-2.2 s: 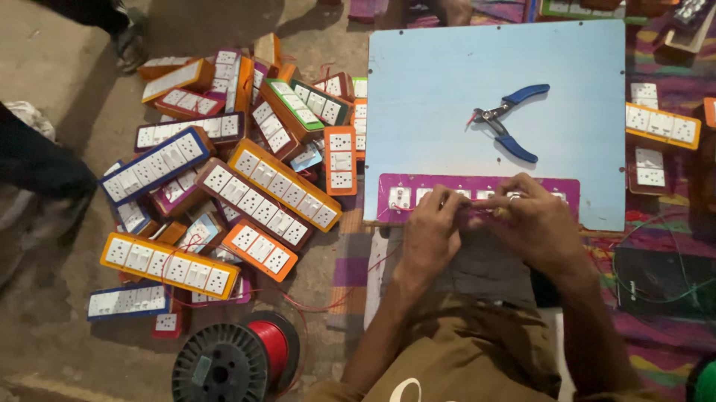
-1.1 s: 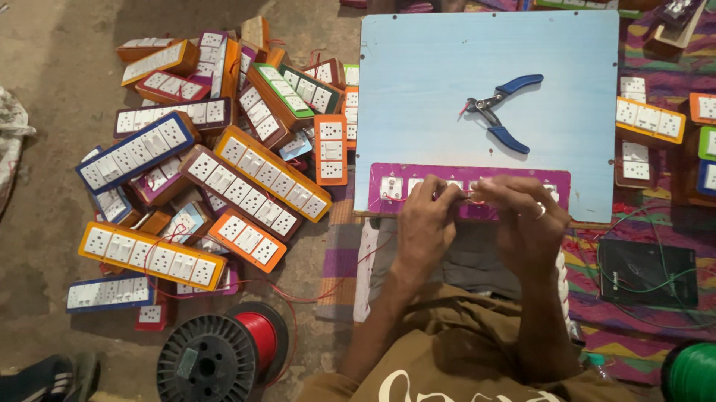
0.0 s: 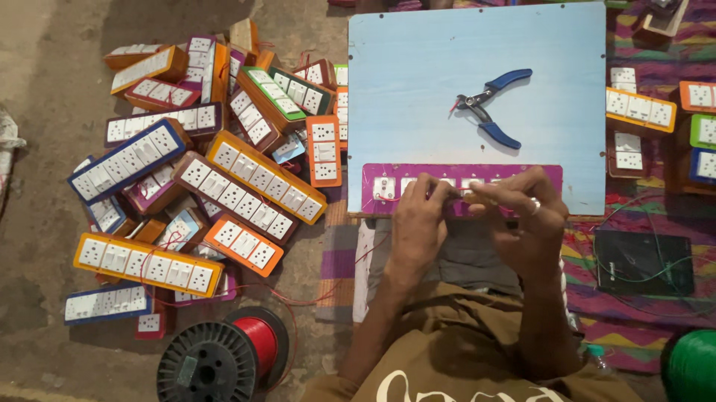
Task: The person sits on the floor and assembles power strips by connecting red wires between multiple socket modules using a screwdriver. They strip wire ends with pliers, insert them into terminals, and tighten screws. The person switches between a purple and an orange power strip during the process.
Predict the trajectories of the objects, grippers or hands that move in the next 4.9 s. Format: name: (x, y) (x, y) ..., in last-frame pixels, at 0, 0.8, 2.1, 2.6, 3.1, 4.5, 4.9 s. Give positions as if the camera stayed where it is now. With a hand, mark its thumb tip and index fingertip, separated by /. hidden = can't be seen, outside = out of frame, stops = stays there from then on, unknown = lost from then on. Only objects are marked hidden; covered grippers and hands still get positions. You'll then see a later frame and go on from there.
blue-handled wire stripper pliers: (486, 105) (486, 105) hidden hidden (394, 228) (457, 228) (471, 222)
yellow-handled screwdriver: (474, 198) (471, 195) hidden (421, 166) stops
red wire trailing from spool: (324, 295) (324, 295) (324, 295) (296, 295) (313, 295) (313, 276) (319, 269)
left hand: (439, 211)/(451, 189) (444, 209)/(452, 189) (449, 213)/(444, 195) (383, 208)/(380, 196) (379, 209)/(373, 201) (406, 205)/(395, 209) (441, 199)/(416, 195)
right hand: (475, 197)/(476, 182) (476, 196)/(485, 176) (428, 113)/(421, 102) unknown

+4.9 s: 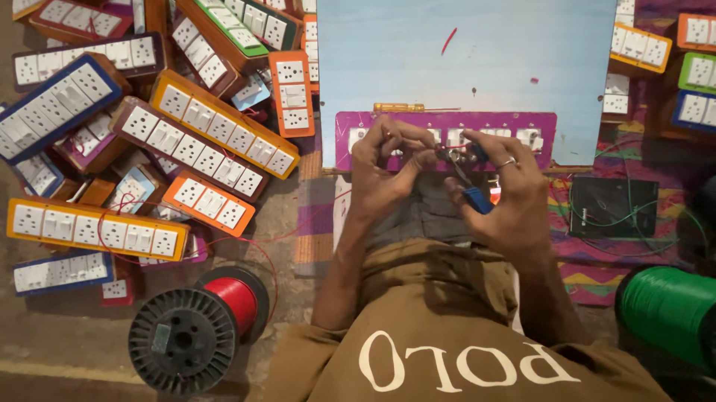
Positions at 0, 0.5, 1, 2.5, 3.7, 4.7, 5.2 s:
blue-handled wire stripper pliers: (464, 175) (488, 164) (457, 36) stops
yellow-handled screwdriver: (411, 108) (411, 108) (426, 103) (374, 144) (422, 176) (417, 174) (413, 171)
red wire trailing from spool: (293, 232) (302, 234) (302, 241) (284, 248) (285, 243) (292, 250) (291, 251)
left hand: (431, 149)/(403, 145) (445, 153)/(413, 157) (386, 148)/(365, 145) (373, 151)/(356, 137) (359, 149)/(348, 150) (356, 166)/(358, 151) (361, 160)/(367, 139)
right hand: (451, 184)/(468, 136) (465, 178)/(471, 163) (450, 107)/(445, 102) (376, 155)/(366, 147) (393, 157)/(396, 144) (384, 147)/(386, 134) (385, 149)/(385, 138)

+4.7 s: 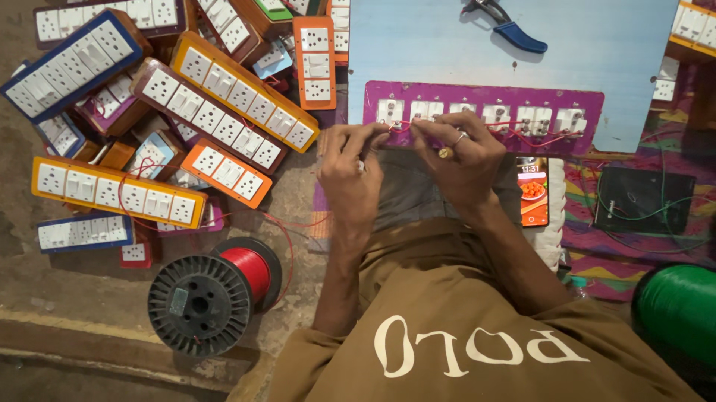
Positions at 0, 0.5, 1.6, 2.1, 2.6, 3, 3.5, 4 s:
yellow-handled screwdriver: (445, 152) (441, 149) (410, 130) hidden hidden hidden hidden (410, 128)
left hand: (378, 141)/(382, 125) (384, 135)/(393, 112) (397, 133)/(396, 113) (395, 127)/(391, 110) (392, 131)/(395, 111) (393, 142)/(391, 113) (396, 134)/(390, 112) (406, 127)/(393, 113)
right hand: (411, 122)/(414, 107) (411, 123)/(412, 112) (396, 113)/(403, 105) (417, 118)/(394, 118) (403, 130)/(392, 101) (400, 126)/(392, 109) (407, 134)/(382, 110) (412, 121)/(392, 105)

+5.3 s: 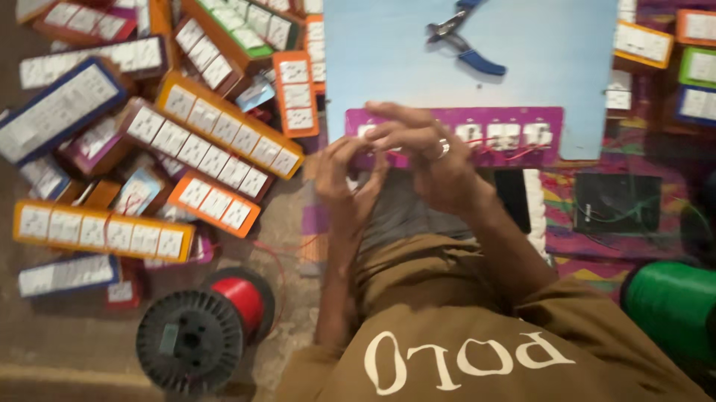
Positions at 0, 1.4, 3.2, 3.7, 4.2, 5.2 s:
blue-handled wire stripper pliers: (459, 33) (459, 33) (584, 42) (506, 172) (543, 169) (516, 170)
yellow-handled screwdriver: hidden (386, 146) (441, 96) stops
length of red wire: hidden hidden (458, 38) (475, 3) (427, 39) (428, 43)
red wire trailing from spool: (291, 255) (288, 251) (344, 203) (358, 202) (353, 225) (353, 225)
left hand: (380, 152)/(360, 138) (368, 151)/(368, 133) (463, 176)/(478, 120) (494, 156)/(486, 155) (499, 117)/(500, 117) (480, 168)/(479, 149)
right hand: (396, 138)/(383, 135) (392, 153)/(402, 126) (601, 22)/(575, 41) (491, 192)/(492, 161) (517, 172)/(538, 144) (501, 169)/(520, 150)

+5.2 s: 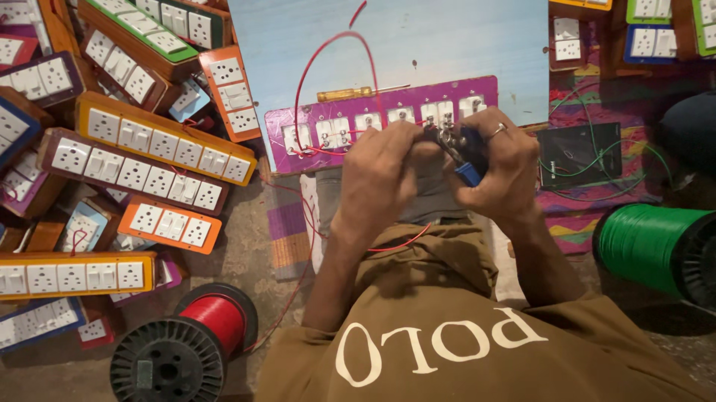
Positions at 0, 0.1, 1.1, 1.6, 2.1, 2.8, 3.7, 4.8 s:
blue-handled wire stripper pliers: (459, 153) (458, 153) outside stops
yellow-handled screwdriver: (357, 93) (357, 93) (486, 39) (465, 48) (455, 52) (492, 96) (462, 113) (445, 117)
length of red wire: (341, 33) (343, 25) (370, 36) (368, 30) (348, 33) (366, 51) (365, 42) (364, 42)
left hand: (422, 156)/(415, 138) (425, 160)/(411, 149) (422, 124)/(418, 116) (425, 124)/(417, 120) (425, 121)/(419, 116) (436, 134)/(434, 96) (434, 123)/(430, 111) (439, 121)/(432, 114)
right hand: (446, 153)/(460, 132) (443, 156)/(457, 137) (479, 24)/(471, 31) (460, 37)/(452, 40) (453, 42)/(445, 42) (526, 96)/(565, 62) (454, 120)/(464, 93) (481, 108)/(467, 83)

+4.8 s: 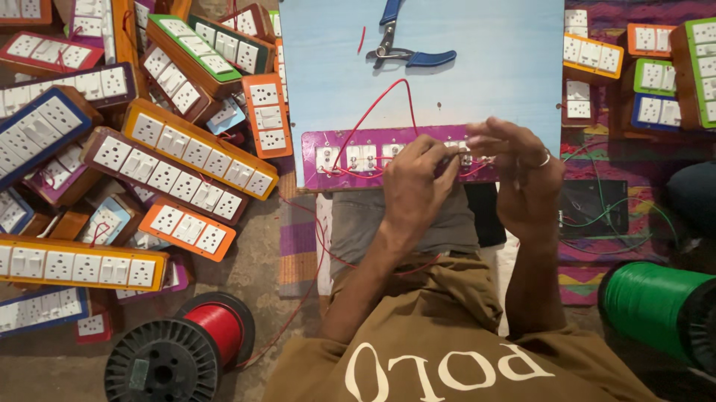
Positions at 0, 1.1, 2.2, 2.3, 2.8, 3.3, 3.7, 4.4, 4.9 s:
purple socket panel: (403, 157) (402, 160) (413, 267) (414, 264) (385, 233) (476, 99) (459, 128) (445, 116) (434, 116)
yellow-handled screwdriver: (475, 151) (459, 119) (459, 119) (459, 119) (459, 119) hidden hidden hidden hidden
length of red wire: (401, 80) (403, 82) (408, 324) (397, 327) (394, 336) (359, 103) hidden hidden hidden
left hand: (461, 156)/(455, 149) (462, 161)/(454, 144) (320, 295)/(492, 257) (323, 314)/(494, 253) (368, 265)/(478, 229) (367, 187)/(403, 139) (413, 164)/(418, 147) (408, 141)/(409, 134) (389, 169)/(390, 167)
right hand: (503, 147)/(494, 124) (449, 83)/(454, 78) outside/(601, 375) outside/(605, 362) (555, 358)/(522, 233) (503, 222)/(488, 150) (486, 164)/(530, 101) (465, 176)/(495, 114) (472, 175)/(477, 113)

